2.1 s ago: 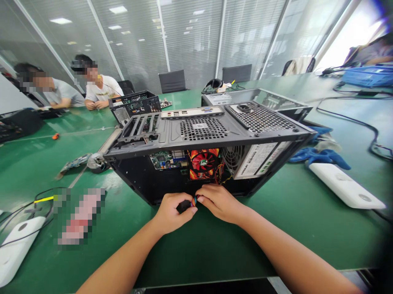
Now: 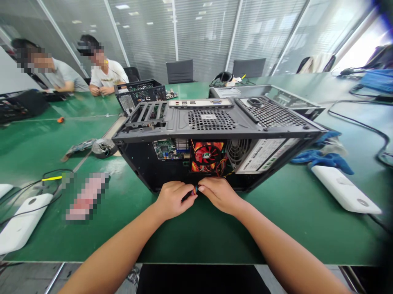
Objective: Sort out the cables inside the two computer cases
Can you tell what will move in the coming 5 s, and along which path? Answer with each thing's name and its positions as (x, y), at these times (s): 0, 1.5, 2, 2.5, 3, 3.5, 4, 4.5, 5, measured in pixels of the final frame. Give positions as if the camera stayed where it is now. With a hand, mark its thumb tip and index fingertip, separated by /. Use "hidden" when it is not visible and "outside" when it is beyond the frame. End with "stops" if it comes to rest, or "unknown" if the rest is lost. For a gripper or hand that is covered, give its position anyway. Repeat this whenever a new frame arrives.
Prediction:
multicoloured power cable bundle with black connectors: (195, 190) (196, 189) (193, 192) (194, 190) (193, 200) (195, 193) (193, 195) stops
left hand: (195, 195)/(193, 193) (194, 193)/(193, 191) (195, 196)/(193, 194) (197, 196)/(194, 194) (190, 194)/(198, 207) (195, 200)/(188, 206) (191, 185)/(189, 204) (192, 195)/(185, 203) (195, 190)/(197, 200)
right hand: (199, 187)/(199, 192) (200, 185)/(200, 189) (199, 189)/(197, 189) (199, 187)/(197, 191) (199, 194)/(194, 191) (198, 192)/(196, 193) (198, 193)/(195, 189) (196, 195)/(196, 194) (199, 189)/(199, 188)

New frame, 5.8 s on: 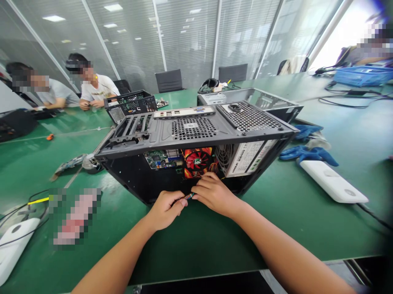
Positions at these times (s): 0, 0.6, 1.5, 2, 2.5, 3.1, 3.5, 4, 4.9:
multicoloured power cable bundle with black connectors: (189, 196) (189, 193) (190, 191) (190, 188) (191, 187) (191, 188) (194, 186) stops
left hand: (186, 200)/(183, 210) (185, 195)/(182, 208) (185, 194)/(185, 203) (186, 192)/(184, 192) (191, 192)/(187, 199) (187, 192)/(192, 191) (192, 187)/(190, 196) stops
right hand: (193, 196)/(193, 193) (192, 197)/(192, 190) (194, 194)/(192, 189) (196, 187)/(194, 188) (194, 190)/(193, 187) (196, 188)/(194, 186) (196, 186)/(196, 185) (195, 187)/(195, 183) (196, 184)/(201, 189)

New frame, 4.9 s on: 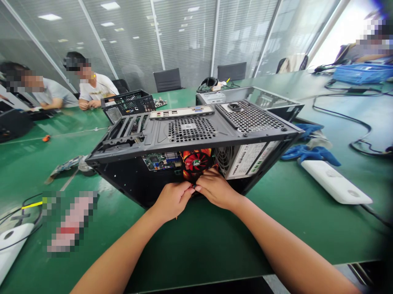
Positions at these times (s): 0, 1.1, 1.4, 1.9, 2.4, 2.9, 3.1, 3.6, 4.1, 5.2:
right hand: (195, 187)/(200, 191) (194, 190)/(192, 188) (193, 190)/(195, 191) (194, 190)/(193, 190) (193, 191)/(194, 190) (194, 192)/(191, 188) (194, 191)/(190, 189) (193, 189)/(193, 188) (194, 190)/(189, 184) (192, 189)/(193, 189)

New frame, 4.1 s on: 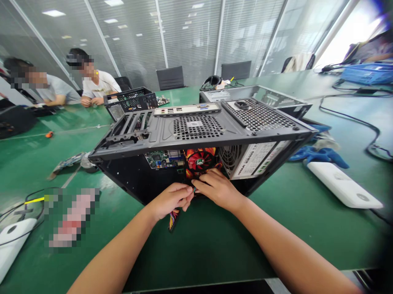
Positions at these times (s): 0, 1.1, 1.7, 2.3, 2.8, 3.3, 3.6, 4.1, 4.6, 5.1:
right hand: (197, 189)/(192, 184) (196, 189)/(196, 189) stops

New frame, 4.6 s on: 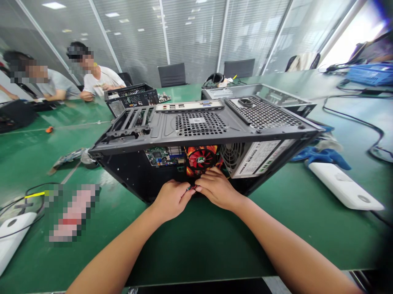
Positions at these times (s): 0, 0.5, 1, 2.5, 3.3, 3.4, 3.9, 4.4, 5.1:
left hand: (194, 190)/(186, 199) (195, 190)/(196, 202) (194, 189)/(192, 205) (193, 191)/(186, 197) (192, 190)/(185, 199) (192, 190)/(185, 200) (192, 188)/(186, 202) (192, 187)/(186, 200) (193, 187)/(184, 200)

